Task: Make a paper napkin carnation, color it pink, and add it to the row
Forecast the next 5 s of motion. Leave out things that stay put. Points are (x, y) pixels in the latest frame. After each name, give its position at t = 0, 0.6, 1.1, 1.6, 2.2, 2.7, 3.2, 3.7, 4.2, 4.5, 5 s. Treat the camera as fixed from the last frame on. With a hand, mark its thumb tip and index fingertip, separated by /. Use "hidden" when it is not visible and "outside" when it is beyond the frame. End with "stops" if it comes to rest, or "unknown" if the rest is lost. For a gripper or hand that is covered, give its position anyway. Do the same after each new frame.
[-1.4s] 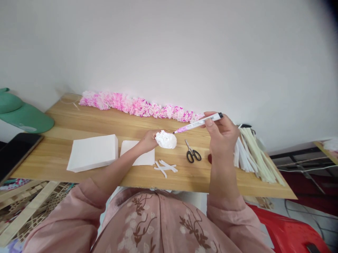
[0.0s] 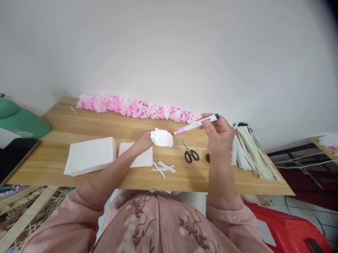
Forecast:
white paper napkin carnation: (162, 138) (161, 137) (161, 136) (161, 134) (160, 133) (158, 131) stops
pink marker with white barrel: (196, 124) (199, 124) (195, 125) (197, 126) (194, 127) (196, 130) (192, 130) (194, 129) (196, 129) (195, 129) (192, 127)
left hand: (167, 141)/(165, 138) (167, 141)/(165, 137) (166, 137)/(166, 136) (166, 137)/(165, 135) (166, 138)/(165, 136) (163, 137)/(163, 131) stops
right hand: (203, 121)/(202, 115) (206, 120)/(205, 115) (201, 121)/(201, 117) (204, 122)/(204, 117) (200, 123)/(200, 119) (203, 126)/(203, 121) (198, 127)/(198, 122) (201, 126)/(201, 121) (202, 125)/(202, 120) (201, 125)/(201, 120) (198, 124)/(199, 119)

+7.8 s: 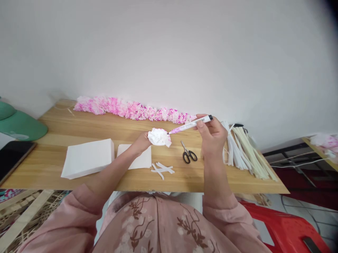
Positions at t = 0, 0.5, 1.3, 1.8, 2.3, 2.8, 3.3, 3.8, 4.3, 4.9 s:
pink marker with white barrel: (190, 125) (191, 125) (189, 125) (185, 125) (186, 125) (181, 126) (183, 126) (182, 127) (181, 127) (172, 130)
left hand: (164, 141)/(163, 138) (166, 142)/(164, 138) (166, 143)/(165, 139) (166, 144)/(165, 139) (165, 144)/(164, 141) (164, 143)/(164, 142) (164, 143)/(163, 143) (163, 143)/(160, 144) unknown
right hand: (197, 121)/(197, 117) (198, 121)/(197, 117) (196, 121)/(196, 116) (191, 121)/(191, 117) (192, 121)/(192, 117) (187, 123)/(187, 118) (187, 124)/(187, 118) (186, 125)/(186, 119) (185, 128)/(186, 114) (174, 131)/(173, 116)

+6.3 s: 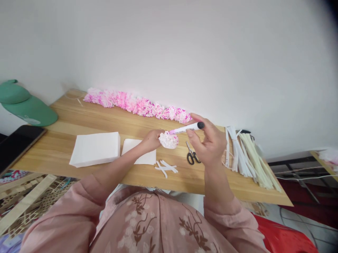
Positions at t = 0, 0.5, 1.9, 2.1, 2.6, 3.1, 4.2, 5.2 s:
pink marker with white barrel: (186, 129) (181, 129) (187, 130) (184, 130) (195, 130) (209, 134) (193, 130) (202, 132)
left hand: (169, 141)/(168, 141) (169, 141)/(168, 141) (168, 140)/(166, 141) (168, 140)/(166, 141) (170, 140)/(168, 139) (171, 141)/(169, 137) (172, 141)/(170, 138) (172, 140)/(170, 134)
right hand: (188, 130)/(190, 114) (184, 131)/(185, 115) (188, 132)/(191, 114) (184, 131)/(186, 115) (196, 133)/(201, 115) (215, 134)/(223, 122) (198, 131)/(203, 118) (207, 133)/(212, 122)

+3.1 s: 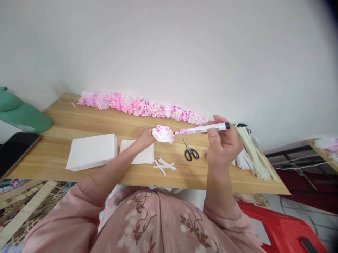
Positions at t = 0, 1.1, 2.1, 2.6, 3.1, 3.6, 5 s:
pink marker with white barrel: (202, 129) (186, 126) (195, 128) (190, 128) (197, 127) (192, 126) (199, 128)
right hand: (207, 130)/(214, 117) (191, 127)/(194, 114) (200, 129)/(204, 118) (193, 129)/(197, 116) (202, 127)/(207, 117) (198, 126)/(202, 116) (205, 129)/(211, 118)

